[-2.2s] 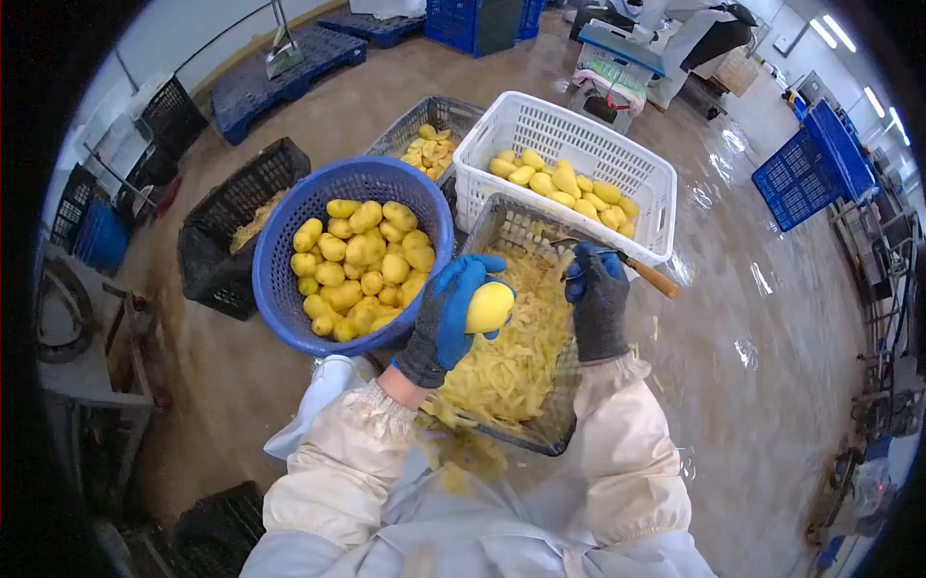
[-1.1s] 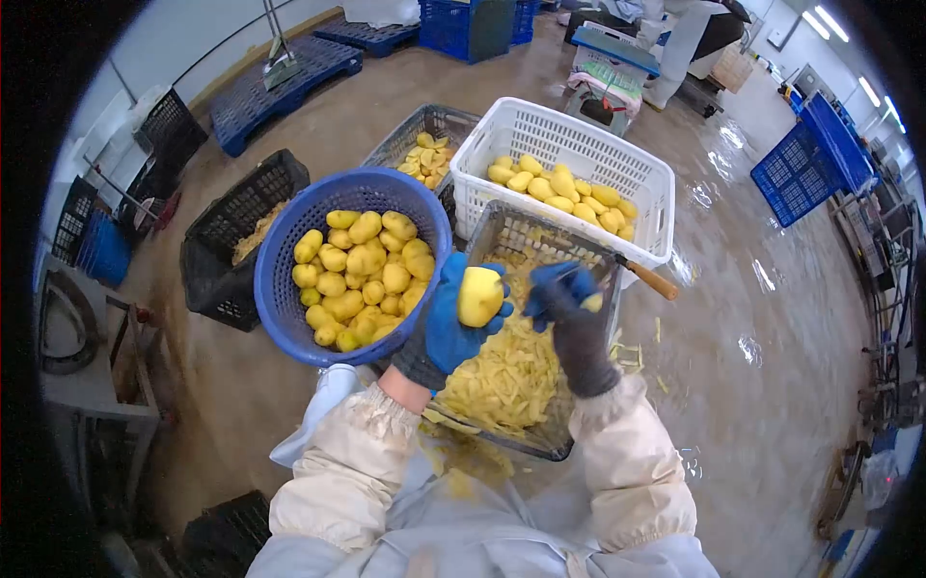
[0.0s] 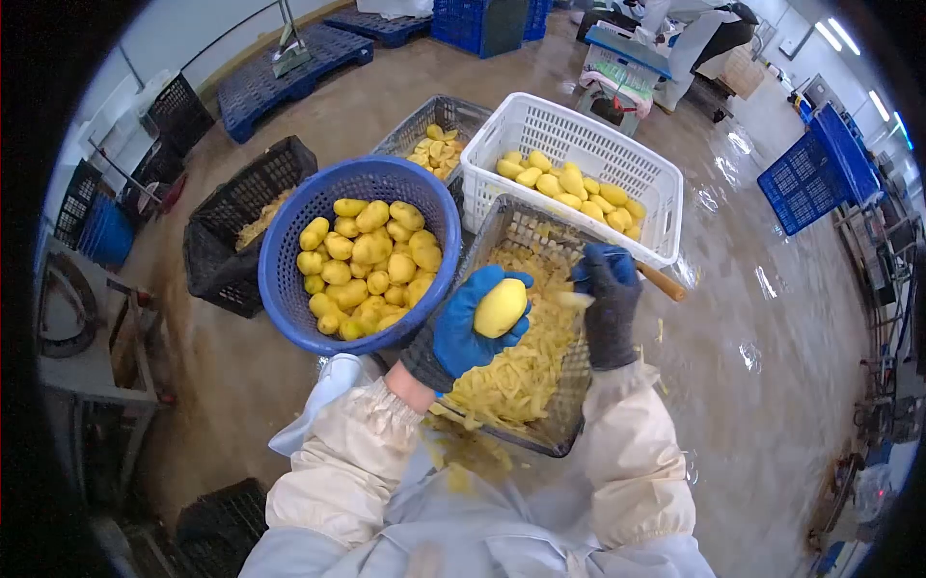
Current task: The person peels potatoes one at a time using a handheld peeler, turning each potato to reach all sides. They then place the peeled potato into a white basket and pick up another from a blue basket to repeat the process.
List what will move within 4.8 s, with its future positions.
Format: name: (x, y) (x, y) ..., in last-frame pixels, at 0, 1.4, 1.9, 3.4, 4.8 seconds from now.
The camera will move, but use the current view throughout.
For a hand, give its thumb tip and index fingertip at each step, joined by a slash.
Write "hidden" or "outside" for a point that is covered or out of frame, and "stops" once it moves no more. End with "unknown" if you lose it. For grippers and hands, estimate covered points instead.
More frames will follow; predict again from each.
metal handheld peeler: (593, 257) (572, 253) (564, 264) (578, 273) (585, 275)
yellow oval potato: (501, 308) (499, 305) (489, 308) (512, 284) (610, 140)
left hand: (481, 267)/(521, 281) (505, 282)/(508, 275) (469, 255)/(510, 284) (496, 272)/(512, 248) (518, 332)/(528, 310)
right hand: (578, 257)/(576, 260) (573, 259)/(569, 265) (560, 268)/(548, 273) (588, 258)/(580, 260) (615, 257)/(602, 258)

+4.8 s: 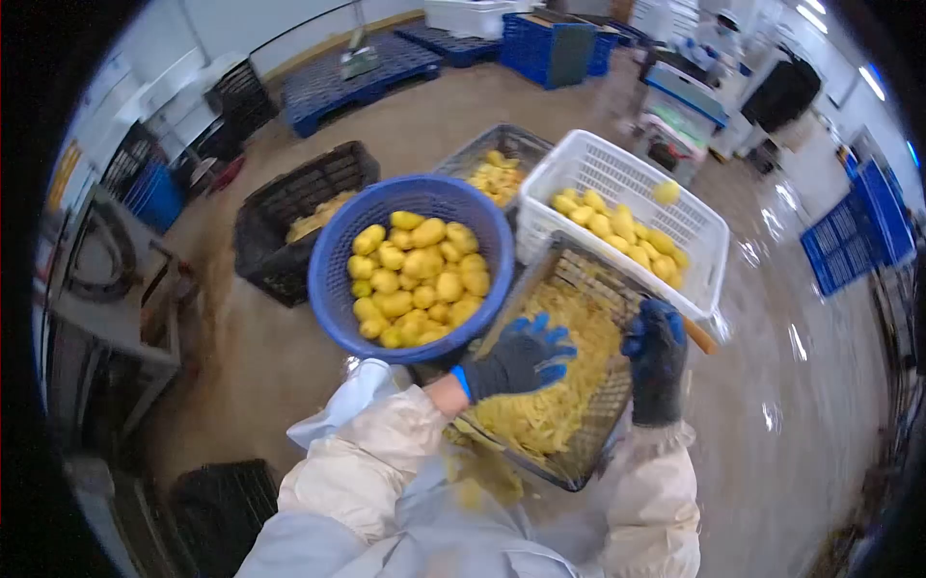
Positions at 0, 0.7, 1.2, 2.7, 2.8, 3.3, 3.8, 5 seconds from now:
metal handheld peeler: (628, 321) (614, 322) (610, 323) (630, 308) (620, 322) (611, 321) (539, 357) (608, 327)
long yellow potato: hidden hidden (446, 260) (554, 351) (546, 332) (555, 335) stops
left hand: (557, 366)/(570, 347) (425, 341)/(415, 332) (441, 251)/(452, 243) (554, 332)/(574, 319) (543, 316)/(562, 307) (557, 327)/(581, 320) (556, 339)/(577, 315) (556, 325)/(577, 313)
right hand: (658, 307)/(646, 307) (636, 309)/(628, 311) (634, 310)/(627, 313) (630, 306)/(627, 307) (621, 318)/(617, 318) (615, 322)/(613, 322) (572, 349)/(577, 345) (608, 332)/(606, 330)

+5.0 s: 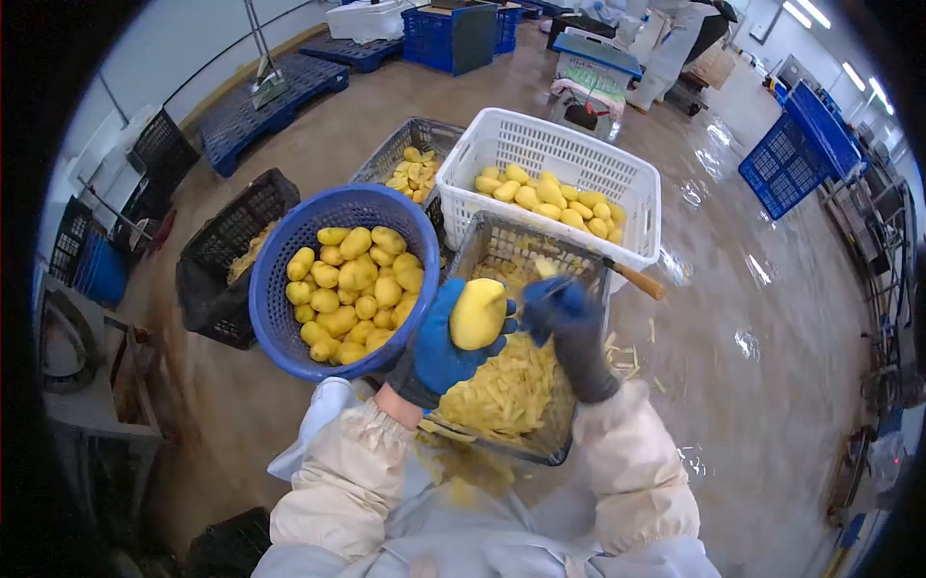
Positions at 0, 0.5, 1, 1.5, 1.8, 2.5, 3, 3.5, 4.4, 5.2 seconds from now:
metal handheld peeler: (532, 295) (471, 343) (569, 268) (476, 321) (503, 295) (469, 328) (554, 263) (505, 300) (485, 309) (518, 291)
long yellow potato: (477, 314) (475, 308) (465, 304) (471, 314) (477, 318) (462, 305) (483, 334) (479, 325) (476, 317) (477, 315)
left hand: (476, 305)/(499, 288) (455, 282)/(491, 288) (445, 277)/(473, 278) (453, 284)/(492, 285) (476, 304)/(498, 293) (450, 281)/(472, 289) (467, 292)/(506, 303) (460, 294)/(496, 303) (483, 312)/(501, 299) (484, 328)/(488, 296)
right hand: (533, 300)/(532, 298) (497, 328)/(498, 323) (560, 268)/(560, 267) (521, 291)/(518, 298) (537, 277)/(531, 282) (491, 319)/(496, 310) (556, 265)/(551, 268) (513, 301)/(514, 301) (523, 284)/(523, 287) (531, 278)/(531, 286)

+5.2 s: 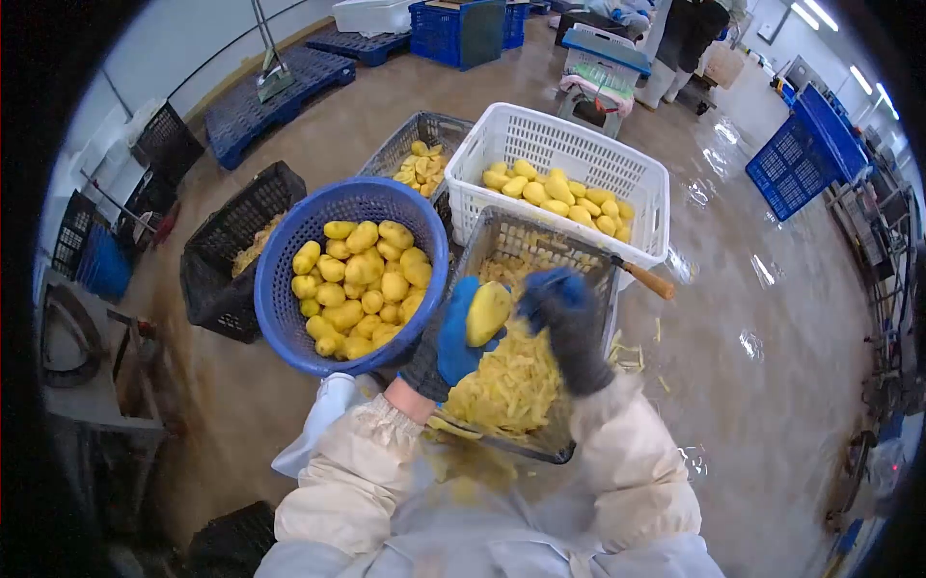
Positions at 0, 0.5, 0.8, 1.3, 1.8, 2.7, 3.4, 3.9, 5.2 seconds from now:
metal handheld peeler: (530, 289) (547, 275) (492, 309) (493, 318) (564, 279) (493, 315) (543, 279) (549, 282) (558, 273)
long yellow potato: (488, 312) (487, 312) (480, 318) (486, 325) (482, 310) (480, 305) (461, 282) (477, 308) (491, 300)
left hand: (495, 325)/(499, 294) (473, 282)/(509, 298) (468, 284)/(504, 304) (476, 288)/(506, 309) (477, 293)/(492, 296) (484, 295)/(499, 290) (452, 263)/(472, 260) (482, 302)/(491, 284) (494, 310)/(496, 266)
right hand: (543, 276)/(544, 284) (552, 274)/(551, 279) (540, 279)/(538, 283) (536, 285)/(537, 289) (571, 265)/(569, 273) (510, 310)/(513, 312) (560, 273)/(561, 274) (542, 279)/(545, 280) (580, 268)/(576, 269)

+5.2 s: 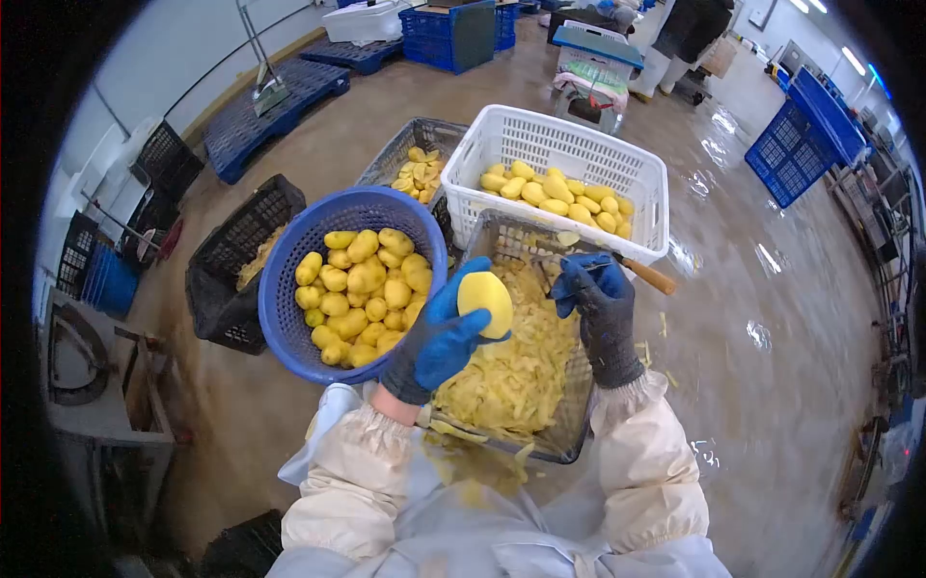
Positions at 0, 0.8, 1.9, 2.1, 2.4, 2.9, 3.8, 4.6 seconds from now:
metal handheld peeler: (551, 273) (564, 276) (521, 286) (494, 289) (440, 351) (485, 293) (527, 286) (516, 292)
long yellow potato: (485, 303) (510, 273) hidden hidden hidden hidden hidden hidden
large yellow potato: (363, 246) (363, 246) (366, 238) (366, 244) (437, 315) (459, 322) (462, 327) (476, 326)
left hand: (487, 313)/(490, 269) (479, 273)/(499, 266) (371, 241)/(369, 231) (355, 234)/(381, 221) (423, 295)/(456, 285) (456, 294)/(486, 290) (463, 295)/(497, 302) (480, 313)/(498, 290)
right hand: (573, 268)/(570, 268) (582, 263)/(576, 270) (537, 270)/(534, 276) (508, 286)/(507, 286) (451, 353)/(455, 337) (500, 290)/(499, 291) (530, 283)/(528, 284) (528, 289)/(526, 291)

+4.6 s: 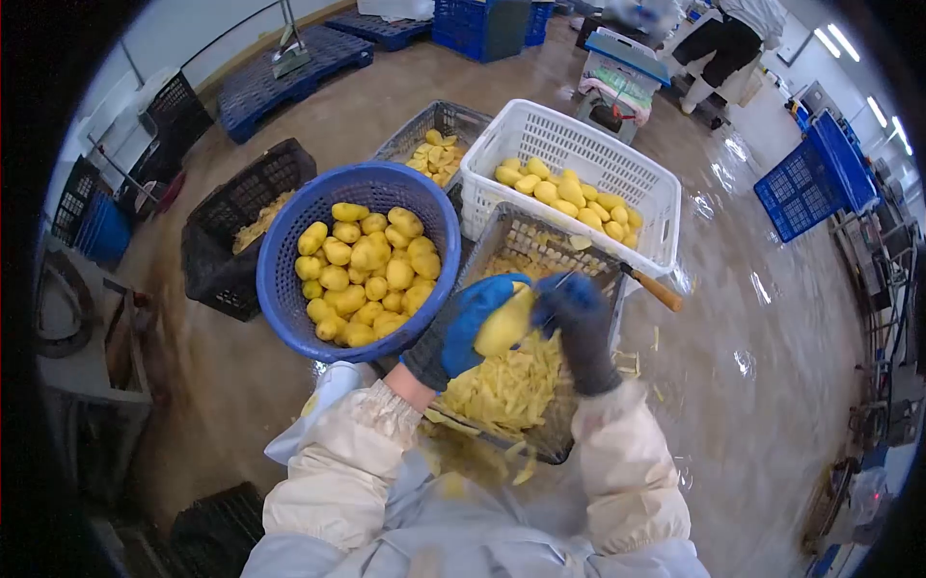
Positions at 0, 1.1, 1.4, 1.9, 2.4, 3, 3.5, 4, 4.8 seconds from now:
metal handheld peeler: (540, 290) (585, 271) (496, 328) (532, 295) (551, 281) (504, 315) (520, 304) (511, 319) (599, 266)
large yellow potato: (505, 321) (543, 325) (504, 291) (520, 311) (517, 301) (512, 305) (512, 310) (524, 304) (550, 320)
left hand: (506, 307)/(522, 286) (528, 333)/(528, 269) (470, 263)/(509, 265) (489, 270)/(528, 276) (491, 269)/(530, 278) (489, 291)/(514, 281) (497, 290)/(521, 288) (493, 274)/(527, 285) (520, 299)/(543, 280)
right hand: (552, 289)/(548, 291) (594, 264)/(587, 272) (517, 324)/(517, 317) (555, 286)/(546, 289) (567, 284)/(564, 284) (529, 315)/(530, 312) (540, 305)/(538, 307) (524, 322)/(528, 317) (605, 269)/(596, 273)

